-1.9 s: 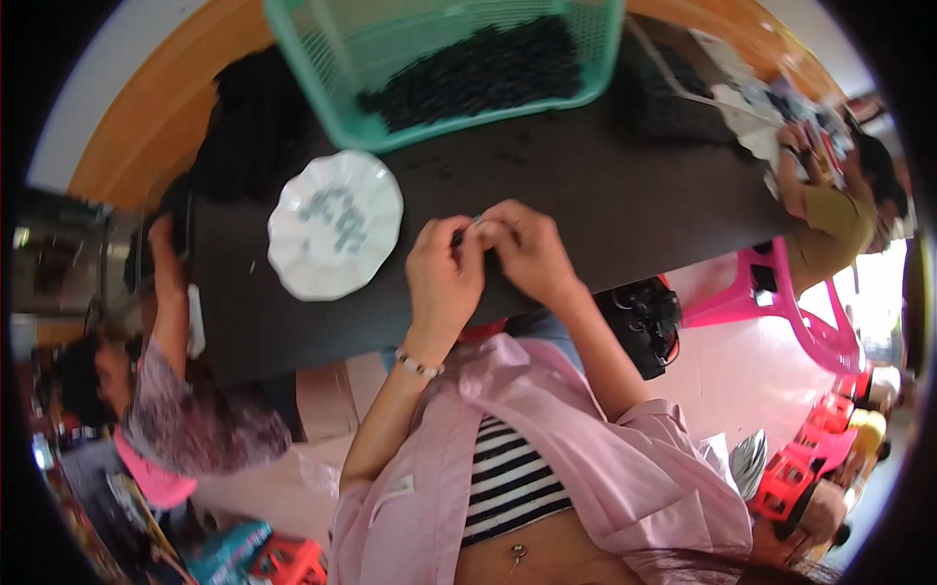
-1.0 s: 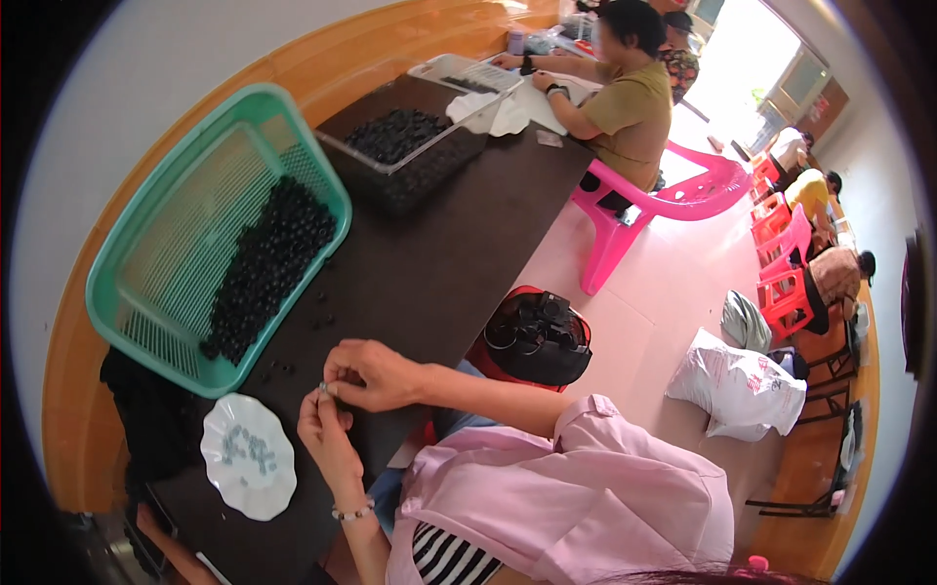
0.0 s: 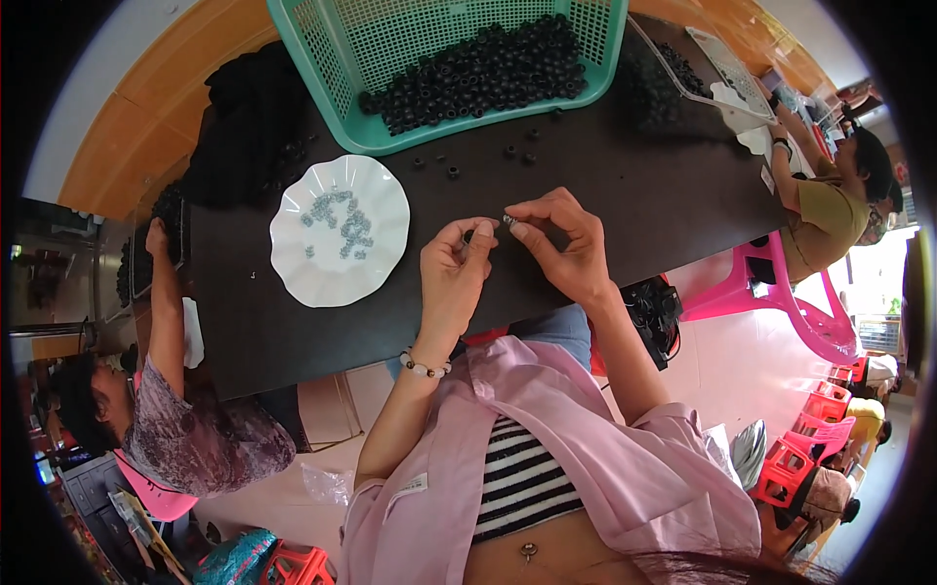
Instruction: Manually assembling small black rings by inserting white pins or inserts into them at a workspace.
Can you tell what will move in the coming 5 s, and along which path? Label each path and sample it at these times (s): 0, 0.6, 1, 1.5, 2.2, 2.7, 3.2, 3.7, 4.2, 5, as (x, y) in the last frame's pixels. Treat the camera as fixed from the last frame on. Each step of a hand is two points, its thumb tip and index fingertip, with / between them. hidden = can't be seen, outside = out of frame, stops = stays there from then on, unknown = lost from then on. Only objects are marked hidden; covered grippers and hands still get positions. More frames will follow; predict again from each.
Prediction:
black plastic ring: (467, 237) (476, 229) (481, 215) (476, 216) (474, 221) (472, 227) (470, 234) (474, 247) (471, 253) (467, 258)
small metal spring: (508, 219) (508, 213) (515, 198) (503, 201) (504, 207) hidden hidden hidden hidden hidden
left hand: (488, 224)/(494, 230) (498, 216)/(505, 216) (506, 202)/(508, 193) (494, 201)/(494, 202) (494, 201)/(492, 213) (451, 197)/(474, 193) (458, 230)/(472, 221) (455, 247)/(479, 230) (463, 261)/(474, 236) (456, 264)/(463, 243)
right hand: (521, 228)/(514, 211) (520, 221)/(517, 202) (520, 199)/(519, 208) (513, 207)/(516, 201) (517, 211)/(518, 207) (524, 212)/(523, 201) (552, 195)/(544, 189) (540, 189)/(534, 180) (547, 192)/(542, 181) (529, 165)/(529, 159)

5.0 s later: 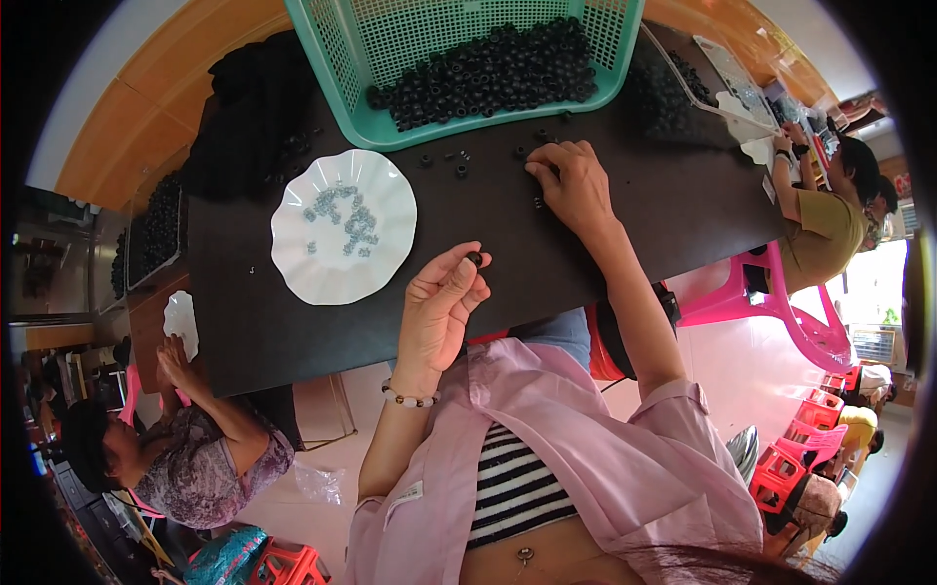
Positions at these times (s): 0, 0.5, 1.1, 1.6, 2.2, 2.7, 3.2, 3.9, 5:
black plastic ring: (474, 259) (482, 255) (502, 253) (515, 268) (519, 269) (516, 260) (516, 258) (495, 246) hidden
small metal spring: hidden hidden (555, 204) (520, 271) (523, 263) (524, 257) (517, 258) (497, 246) hidden
small metal spring: (537, 203) (550, 199) (514, 192) stops
left hand: (463, 265)/(471, 244) (470, 257)/(481, 244) (487, 255)/(498, 237) (503, 272)/(514, 255) (507, 276)/(517, 260) (505, 268)/(514, 250) (502, 265)/(515, 248) (479, 250)/(497, 238) unknown
right hand: (537, 167)/(537, 160) (563, 199)/(565, 193) (567, 210)/(566, 196) (531, 278)/(534, 262) (527, 277)/(529, 258) (535, 266)/(539, 251) (544, 255)/(547, 243) (537, 199)/(540, 188) (523, 263)/(514, 242)

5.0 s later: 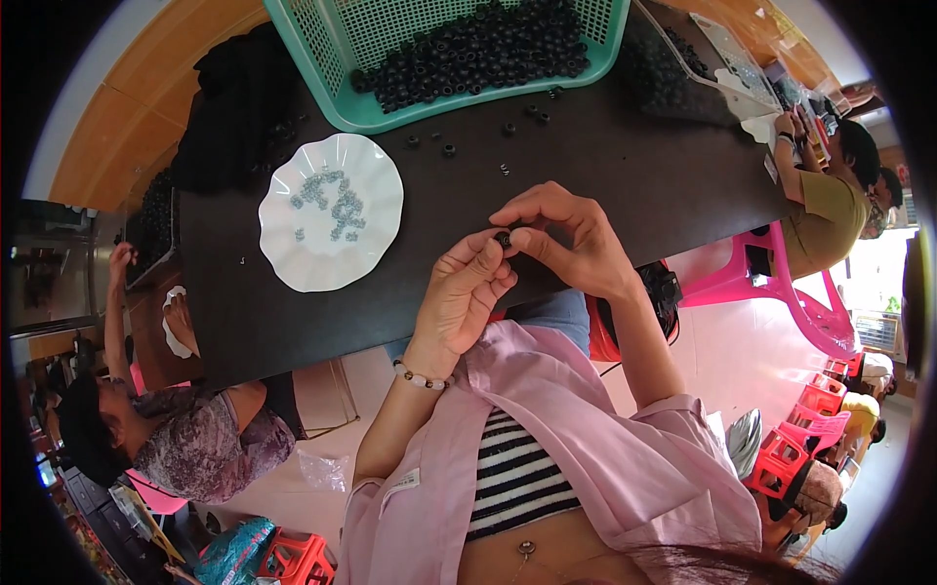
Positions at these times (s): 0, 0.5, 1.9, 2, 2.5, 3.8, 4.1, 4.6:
black plastic ring: hidden (506, 252) (410, 254) (420, 258) (432, 261) (429, 257) (429, 258) (440, 246)
small black plastic insert: hidden hidden hidden hidden hidden (387, 60) (419, 68) (481, 206)
small metal spring: hidden (506, 252) (410, 254) (420, 258) (433, 261) (430, 256) (431, 258) (441, 245)
right hand: (513, 243)/(503, 221) (519, 263)/(509, 242) (452, 129)/(440, 120) (417, 96)/(407, 92) (380, 66)/(373, 67) (370, 70)/(370, 65) (420, 61)/(412, 61) (490, 199)/(479, 195)

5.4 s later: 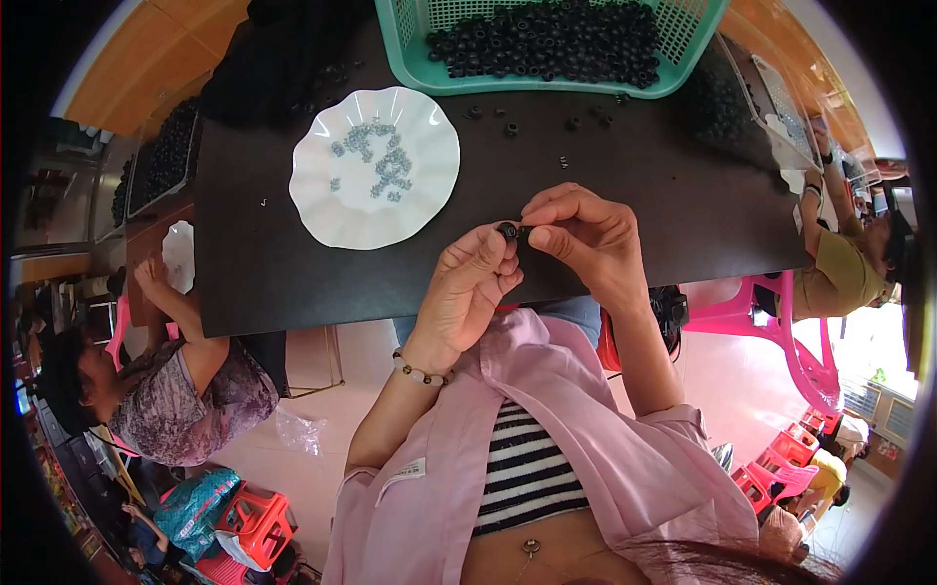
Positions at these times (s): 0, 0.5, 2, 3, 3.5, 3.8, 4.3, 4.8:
black plastic ring: (507, 231) (507, 237) (517, 276) (519, 278) (528, 282) (521, 275) hidden hidden
small black plastic insert: (526, 234) (520, 240) (525, 280) (526, 285) (534, 288) hidden hidden hidden
left hand: (488, 236)/(511, 229) (489, 241)/(508, 236) (500, 278)/(509, 286) (499, 275)/(510, 290) (509, 277)/(516, 287) (511, 275)/(515, 288) (457, 218)/(470, 232) (450, 219)/(463, 230)
right hand: (533, 237)/(531, 222) (527, 243)/(525, 229) (524, 298)/(506, 259) (534, 313)/(505, 260) (536, 306)/(513, 266) (520, 291)/(511, 262) (750, 91)/(756, 71) (714, 77)/(714, 71)

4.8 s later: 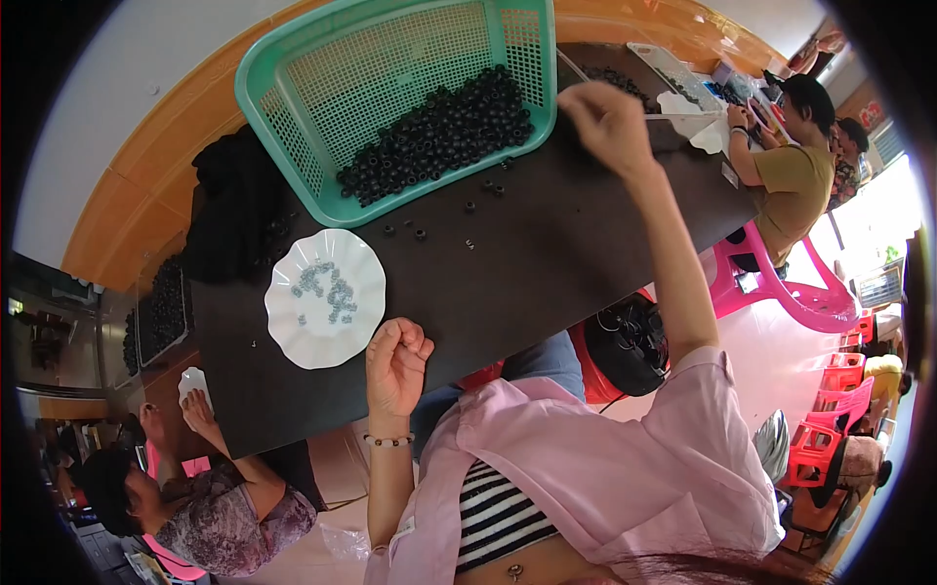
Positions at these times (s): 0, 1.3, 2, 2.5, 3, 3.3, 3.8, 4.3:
black plastic ring: hidden (489, 246) (464, 312) (450, 318) (424, 316) (429, 318) (430, 314) (442, 319)
small metal spring: (491, 172) (491, 172) (491, 172) (491, 172) (499, 167) (502, 165) (513, 165) (435, 323)
left hand: (391, 325)/(404, 331) (434, 311)/(453, 302) (444, 311)/(470, 311) (435, 322)/(458, 316) (407, 318)/(434, 311) (413, 320)/(440, 315) (416, 319)/(441, 312) (426, 324)/(445, 320)
right hand: (567, 102)/(566, 97) (496, 256)/(495, 232) (473, 323)/(463, 290) (481, 303)/(467, 279) (528, 179)/(521, 172) (513, 166)/(509, 159) (519, 166)/(516, 160) (459, 319)/(440, 298)

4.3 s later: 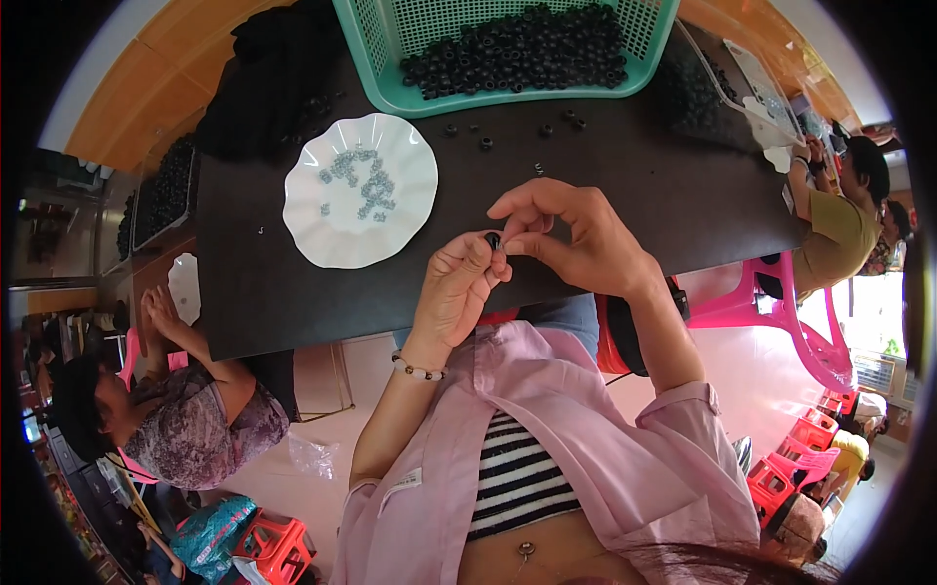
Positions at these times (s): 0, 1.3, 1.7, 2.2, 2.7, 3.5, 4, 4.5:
black plastic ring: (492, 240) (472, 243) (471, 244) (472, 240) (473, 239) (485, 237) (494, 243) (494, 245)
small black plastic insert: (474, 127) (474, 127) (474, 127) (474, 127) (489, 162) (514, 226) (510, 241) (502, 247)
small metal spring: (501, 241) (475, 243) (473, 242) (470, 240) (467, 240) (482, 238) (489, 244) (488, 247)
left hand: (474, 242)/(494, 242) (455, 243)/(482, 250) (451, 242)/(480, 249) (450, 240)/(482, 246) (453, 239)/(480, 243) (467, 240)/(494, 238) (472, 245)/(493, 252) (475, 251)/(490, 255)
right hand: (518, 244)/(503, 215) (591, 140)/(591, 134) (546, 157)/(551, 151) (497, 130)/(498, 120) (478, 123)/(473, 119) (520, 225)/(508, 212) (517, 249)/(513, 231) (508, 255)/(503, 234)

